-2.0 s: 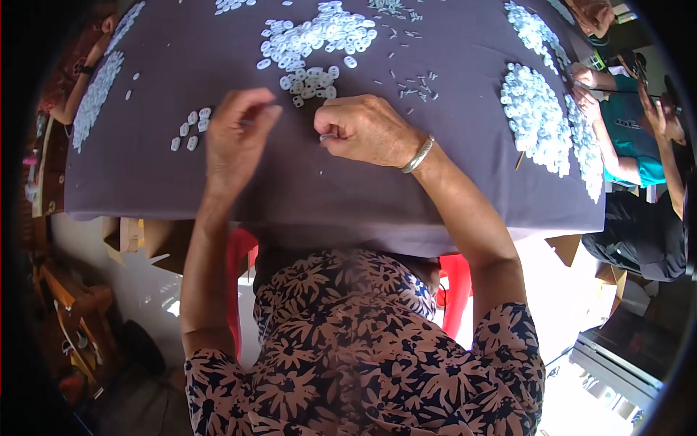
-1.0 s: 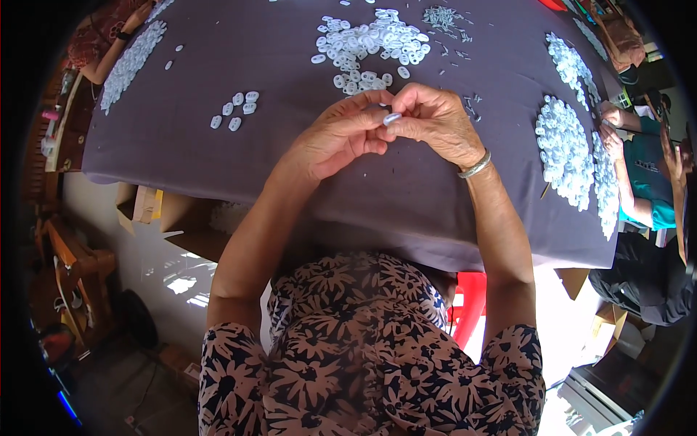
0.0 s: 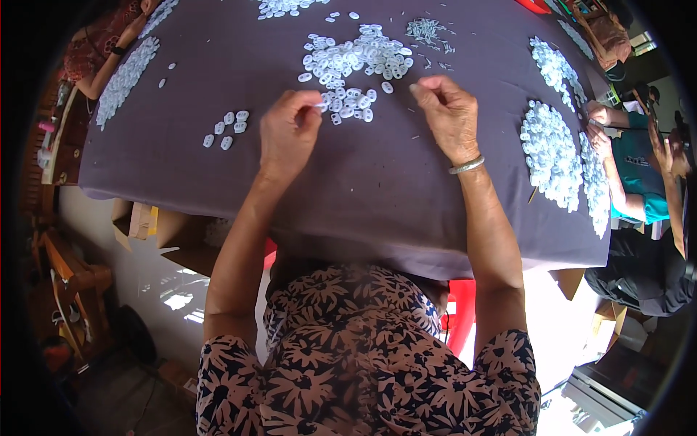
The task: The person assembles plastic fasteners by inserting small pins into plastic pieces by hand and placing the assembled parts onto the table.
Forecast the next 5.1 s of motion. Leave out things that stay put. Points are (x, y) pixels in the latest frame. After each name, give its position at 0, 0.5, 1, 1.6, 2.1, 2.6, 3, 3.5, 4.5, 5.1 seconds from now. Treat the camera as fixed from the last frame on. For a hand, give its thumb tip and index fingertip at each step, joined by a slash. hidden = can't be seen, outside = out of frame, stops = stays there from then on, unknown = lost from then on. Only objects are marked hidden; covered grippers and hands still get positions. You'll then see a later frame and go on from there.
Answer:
white oval plastic shell: (320, 106) (301, 106) (302, 105) (303, 104) (294, 108) stops
small white plastic insert: hidden (370, 115) (369, 116) (395, 128) (377, 127) (377, 131) (373, 132) (369, 135) (372, 127) (368, 119)
left hand: (320, 112)/(323, 104) (299, 106)/(302, 98) (297, 106)/(300, 95) (298, 105)/(300, 92) (369, 131)/(367, 100) (372, 133)/(365, 107) (369, 134)/(363, 108) (365, 135)/(363, 106) (370, 128)/(363, 98) (365, 122)/(355, 94)
right hand: (412, 88)/(413, 89) (382, 100)/(377, 95) (371, 118)/(373, 109) (389, 128)/(389, 119) (383, 121)/(383, 123) (388, 131)/(380, 130) (383, 132)/(377, 131) (384, 136)/(380, 133) (405, 117)/(402, 117) (372, 103)/(368, 103)

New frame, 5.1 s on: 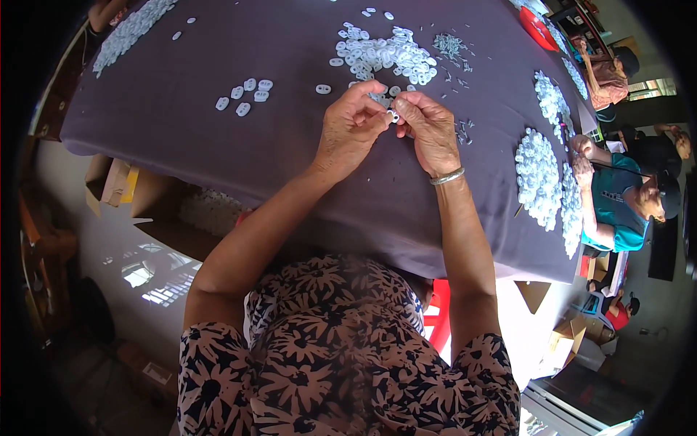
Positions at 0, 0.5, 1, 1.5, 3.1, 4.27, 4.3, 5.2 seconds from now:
small white plastic insert: (393, 116) (394, 117) (394, 118) (391, 117) (371, 112) hidden hidden (309, 51)
left hand: (391, 118)/(385, 89) (392, 119)/(386, 90) (391, 119)/(386, 91) (388, 117)/(381, 90) (365, 112)/(365, 92) (342, 85)/(338, 65) (342, 76)/(337, 56) (307, 56)/(296, 44)
right hand: (400, 102)/(395, 101) (399, 103)/(393, 106) (400, 102)/(394, 107) (393, 104)/(391, 111) (367, 134)/(378, 130) (378, 123)/(372, 134) (390, 119)/(385, 131) (328, 96)/(327, 86)

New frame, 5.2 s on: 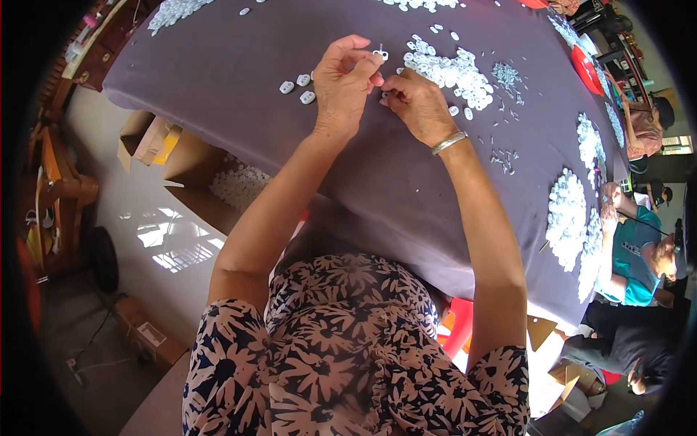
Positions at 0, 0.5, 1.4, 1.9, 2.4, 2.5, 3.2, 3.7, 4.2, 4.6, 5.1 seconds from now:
small white plastic insert: (380, 54) (427, 104) (440, 127) (438, 116) (443, 134) (447, 138) (449, 143) (447, 138) (454, 141) (450, 145) (452, 149)
white oval plastic shell: hidden hidden hidden (449, 150) (461, 135) (463, 132) (454, 137) (451, 135) (457, 138) (450, 144) (452, 148)
left hand: (378, 59)/(369, 44) (425, 106)/(420, 90) (435, 126)/(435, 109) (429, 117)/(428, 99) (437, 131)/(438, 112) (439, 136)/(441, 117) (442, 141)/(445, 122) (441, 138)/(441, 116) (444, 137)/(448, 117) (444, 138)/(444, 114) (444, 144)/(443, 118)
right hand: (388, 101)/(388, 91) (445, 139)/(446, 132) (457, 144)/(463, 143) (453, 148)/(453, 141) (455, 139)/(455, 137) (463, 132)/(460, 128) (456, 133)/(453, 129) (447, 141)/(447, 132) (449, 148)/(455, 132) (444, 150)/(450, 134) (434, 154)/(449, 139)

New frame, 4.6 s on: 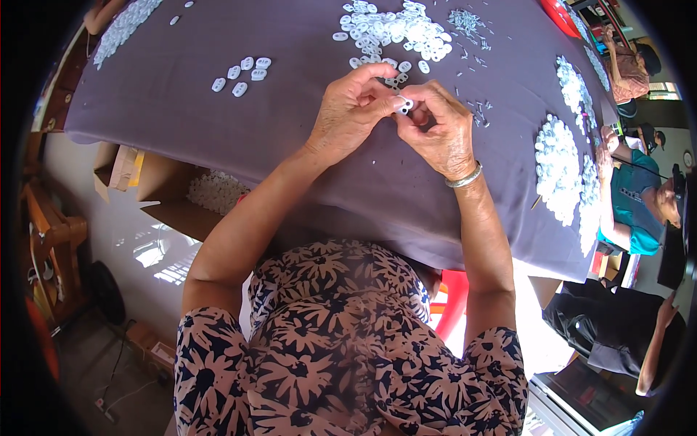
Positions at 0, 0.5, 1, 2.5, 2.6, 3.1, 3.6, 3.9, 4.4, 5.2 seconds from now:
small white plastic insert: (404, 107) (408, 111) (405, 119) hidden (250, 70) stops
white oval plastic shell: (404, 106) (408, 110) (405, 119) hidden (250, 70) stops
small white plastic insert: hidden hidden hidden hidden hidden hidden hidden hidden (394, 90) (413, 92)
left hand: (400, 100)/(397, 74) (402, 107)/(397, 78) (401, 112)/(411, 84) (329, 74)/(332, 58) (376, 98)/(380, 78) (414, 114)/(412, 78) (365, 79)/(371, 62) (378, 80)/(388, 71) (388, 84)/(390, 81) (414, 99)/(421, 67)
right hand: (404, 114)/(406, 95) (393, 120)/(407, 100) (391, 124)/(412, 118) (440, 125)/(443, 122) (443, 115)/(444, 115) (417, 101)/(415, 100) (456, 84)/(454, 84) (443, 84)/(439, 79) (433, 87)/(431, 85) (423, 96)/(420, 95)

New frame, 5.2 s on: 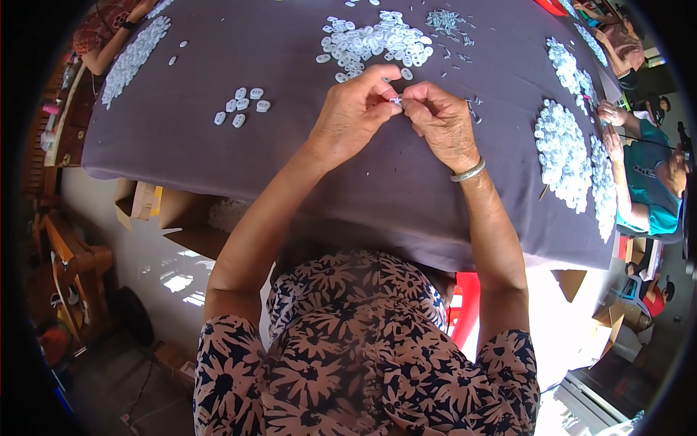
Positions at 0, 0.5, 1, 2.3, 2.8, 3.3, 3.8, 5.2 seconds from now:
left hand: (398, 108)/(398, 75) (395, 109)/(390, 82) (398, 118)/(392, 88) (398, 116)/(383, 86) (401, 115)/(386, 85) (399, 116)/(381, 86) (395, 113)/(378, 87) (380, 101)/(371, 83)
right hand: (407, 103)/(404, 102) (408, 105)/(403, 103) (410, 98)/(406, 98) (402, 101)/(400, 107) (404, 96)/(402, 104) (398, 102)/(398, 107) (411, 86)/(406, 90) (416, 117)/(417, 109)

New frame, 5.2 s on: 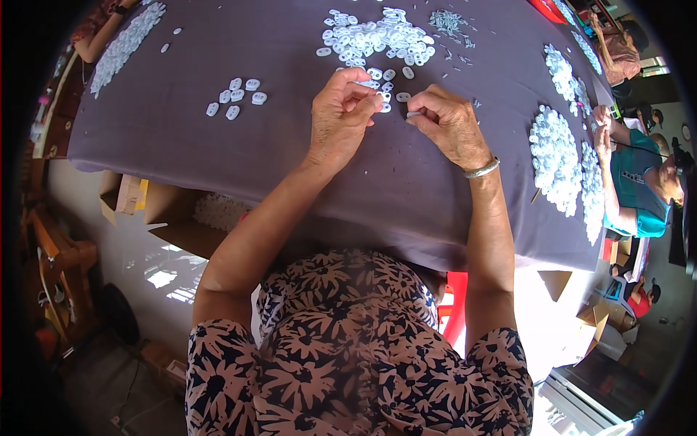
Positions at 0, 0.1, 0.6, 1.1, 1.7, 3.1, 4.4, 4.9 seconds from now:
small white plastic insert: (384, 97) (383, 96) (383, 97) (385, 100) (399, 112) (396, 112) (396, 120) (390, 119)
white oval plastic shell: (414, 114) (415, 109) (402, 114) (416, 120) (410, 96) (399, 107) (396, 120) (390, 119)
left hand: (380, 98)/(371, 79) (379, 98)/(370, 80) (379, 98)/(372, 80) (381, 99)/(373, 81) (395, 114)/(387, 87) (391, 112)/(383, 84) (391, 116)/(401, 93) (385, 113)/(394, 92)
right hand: (415, 116)/(417, 108) (417, 114)/(420, 105) (412, 112)/(418, 108) (416, 123)/(421, 116) (416, 94)/(411, 90) (396, 121)/(401, 100) (383, 129)/(405, 122) (374, 128)/(399, 122)

